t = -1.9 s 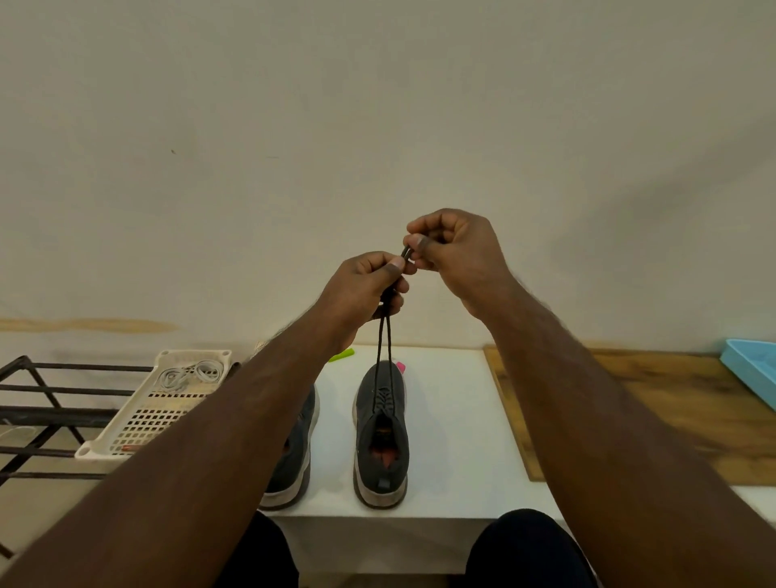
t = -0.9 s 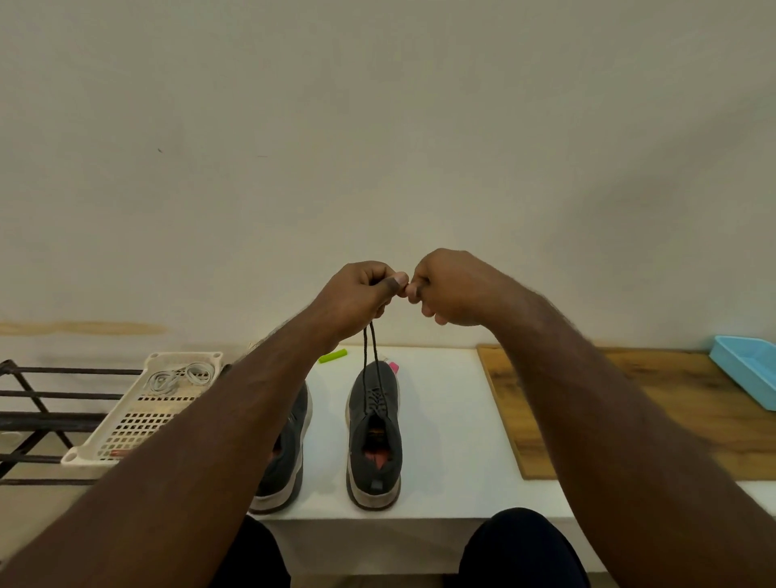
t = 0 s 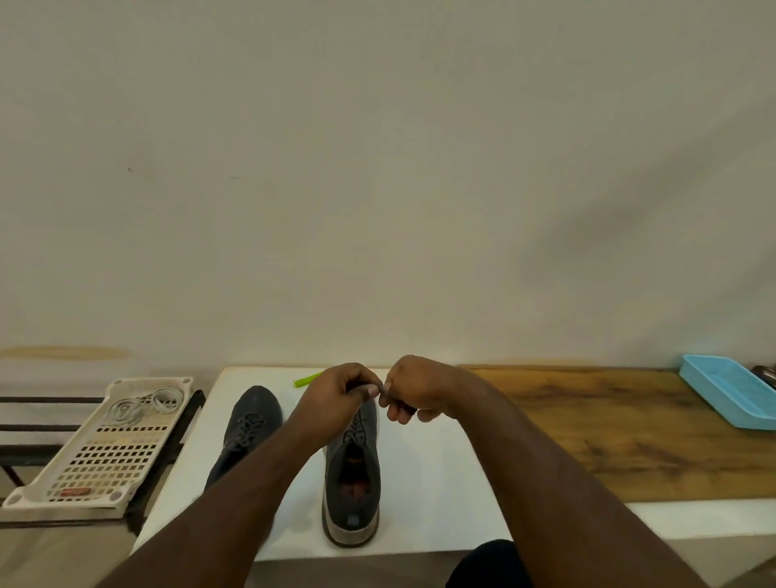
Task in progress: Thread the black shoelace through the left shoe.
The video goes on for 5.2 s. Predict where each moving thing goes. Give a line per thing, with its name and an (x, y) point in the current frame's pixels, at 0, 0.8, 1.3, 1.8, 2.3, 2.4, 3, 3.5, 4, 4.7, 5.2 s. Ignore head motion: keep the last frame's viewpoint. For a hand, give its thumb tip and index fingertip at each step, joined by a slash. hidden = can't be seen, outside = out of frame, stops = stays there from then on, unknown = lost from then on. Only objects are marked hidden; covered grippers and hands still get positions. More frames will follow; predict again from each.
dark gray sneaker: (352, 470) (352, 470) (352, 470) (352, 470) (352, 470) (352, 470) (353, 462) stops
black shoelace: (367, 405) (361, 412) (357, 431) (358, 433) (358, 429) (357, 431) (357, 440) (357, 437) (356, 428) stops
left hand: (369, 387)/(381, 388) (368, 420)/(370, 416) (351, 428)/(357, 422) (355, 434)/(363, 423) (352, 434)/(354, 429) (352, 435)/(356, 431) (345, 442)/(354, 443) (351, 445)/(354, 442) (345, 463)/(342, 438) (347, 456)/(339, 443) (352, 452)/(334, 435)
right hand: (391, 391)/(388, 409) (362, 379)/(358, 371) (362, 428)/(367, 448) (366, 418)/(354, 437) (366, 417)/(360, 423) (366, 425)/(359, 429) (363, 451)/(362, 453) (366, 455)/(360, 451) (358, 449)/(372, 441) (360, 442)/(372, 436) (361, 451)/(371, 434)

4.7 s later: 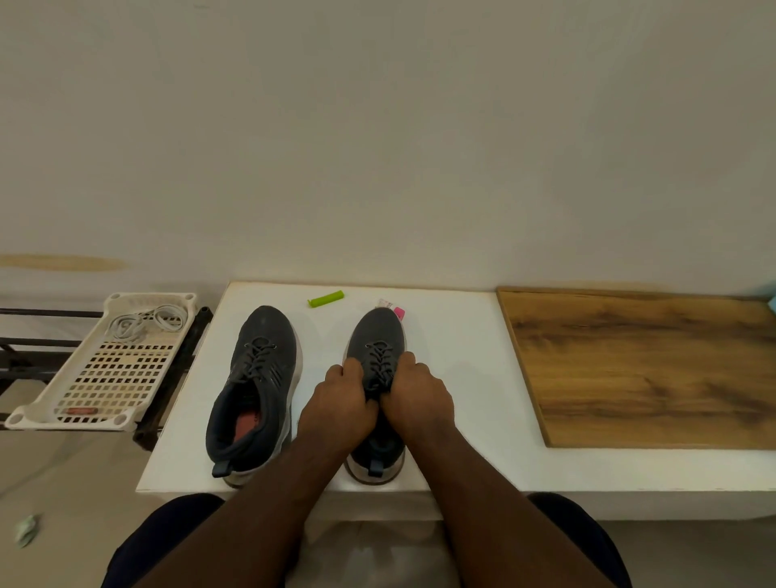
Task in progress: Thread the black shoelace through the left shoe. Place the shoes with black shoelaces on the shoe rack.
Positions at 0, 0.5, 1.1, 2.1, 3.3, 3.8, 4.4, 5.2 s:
dark gray sneaker: (376, 392) (377, 393) (376, 392) (374, 393) (372, 392) (344, 391) (342, 393) (379, 356)
dark gray sneaker: (256, 392) (256, 392) (256, 392) (256, 392) (256, 392) (256, 392) (253, 395) (331, 444)
black shoelace: (378, 360) (379, 361) (375, 380) (375, 364) (373, 362) (344, 363) (343, 362) (388, 319)
left hand: (370, 391)/(360, 376) (375, 386)/(354, 367) (369, 387)/(356, 377) (371, 383)/(372, 376) (365, 397)/(364, 373) (272, 373)/(281, 351) (245, 415)/(231, 403) (353, 370)/(342, 349)
right hand: (384, 376)/(399, 368) (385, 387)/(397, 368) (382, 378)/(395, 370) (385, 382)/(382, 382) (375, 395)/(396, 369) (357, 410)/(363, 384) (339, 415)/(360, 368) (398, 376)/(406, 375)

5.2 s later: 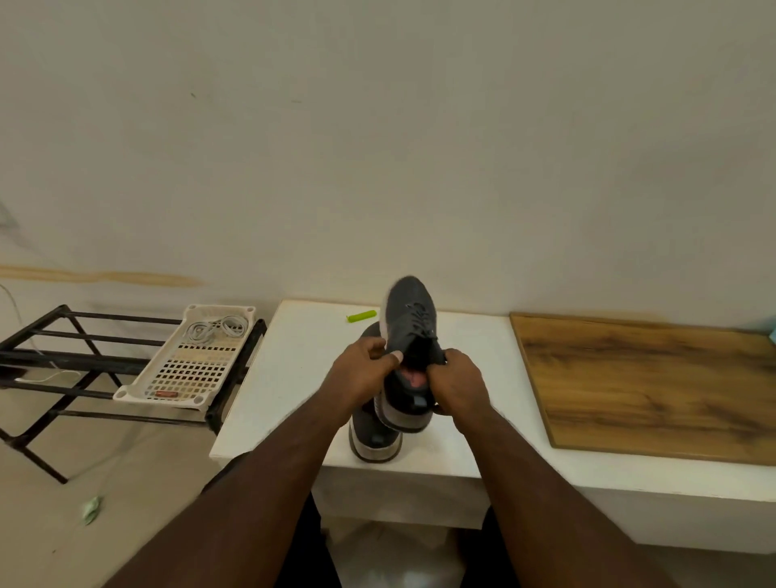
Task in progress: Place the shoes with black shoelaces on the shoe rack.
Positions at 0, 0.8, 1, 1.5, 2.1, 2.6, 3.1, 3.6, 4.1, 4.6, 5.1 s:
dark gray sneaker: (409, 353) (419, 397) (418, 392) (418, 390) (414, 388) (368, 343) (215, 321) (120, 326) (124, 332) stops
dark gray sneaker: (371, 415) (370, 381) (370, 376) (366, 383) (364, 378) (310, 335) (161, 311) (66, 324) (84, 327) (90, 337) (82, 331)
black shoelace: (417, 321) (420, 370) (420, 368) (420, 366) (418, 364) (375, 314) (222, 295) (124, 304) (131, 314) stops
left hand: (390, 356)/(381, 343) (364, 406)/(345, 393) (382, 410)/(364, 389) (374, 445)/(370, 423) (355, 427)/(358, 406) (294, 393)/(292, 372) (126, 369)/(128, 352) (33, 366)/(34, 351) (41, 368)/(44, 355) (48, 376)/(45, 354) (61, 348)/(46, 329)
right hand: (424, 368)/(430, 368) (435, 407)/(439, 401) (425, 403)/(433, 387) (395, 445)/(406, 418) (388, 427)/(394, 425) (322, 387)/(332, 385) (148, 379)/(153, 358) (59, 365)/(67, 358) (69, 370)/(79, 364) (78, 384)/(68, 357) (97, 382)/(87, 340)

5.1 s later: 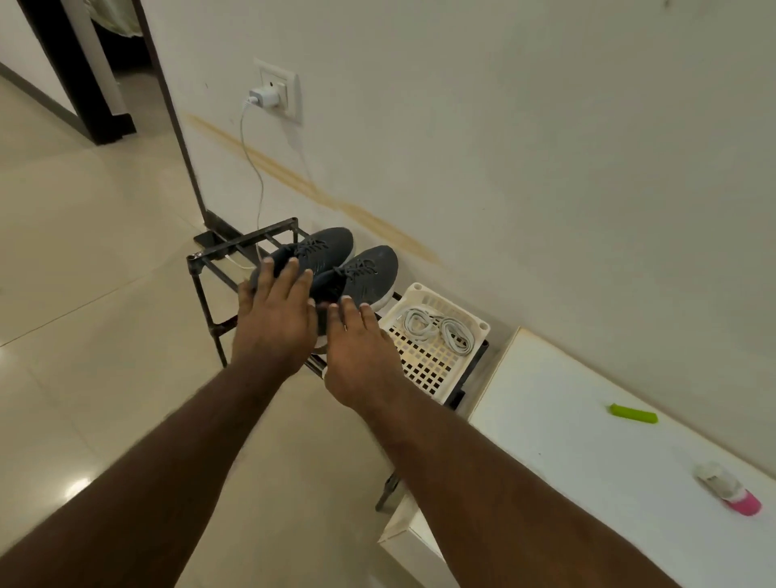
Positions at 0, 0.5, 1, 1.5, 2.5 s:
lime green lighter: (633, 413) (633, 413) (633, 413) (637, 429) (390, 376)
small bottle with pink cap: (727, 489) (727, 489) (710, 478) (695, 468) (434, 364)
left hand: (310, 297)/(302, 264) (491, 379)/(489, 328) (655, 460)/(649, 414) (624, 430)/(623, 410) (376, 387)/(387, 358)
right hand: (327, 357)/(335, 299) (488, 400)/(507, 344) (720, 500)/(727, 458) (714, 476)/(714, 465) (436, 366)/(434, 349)

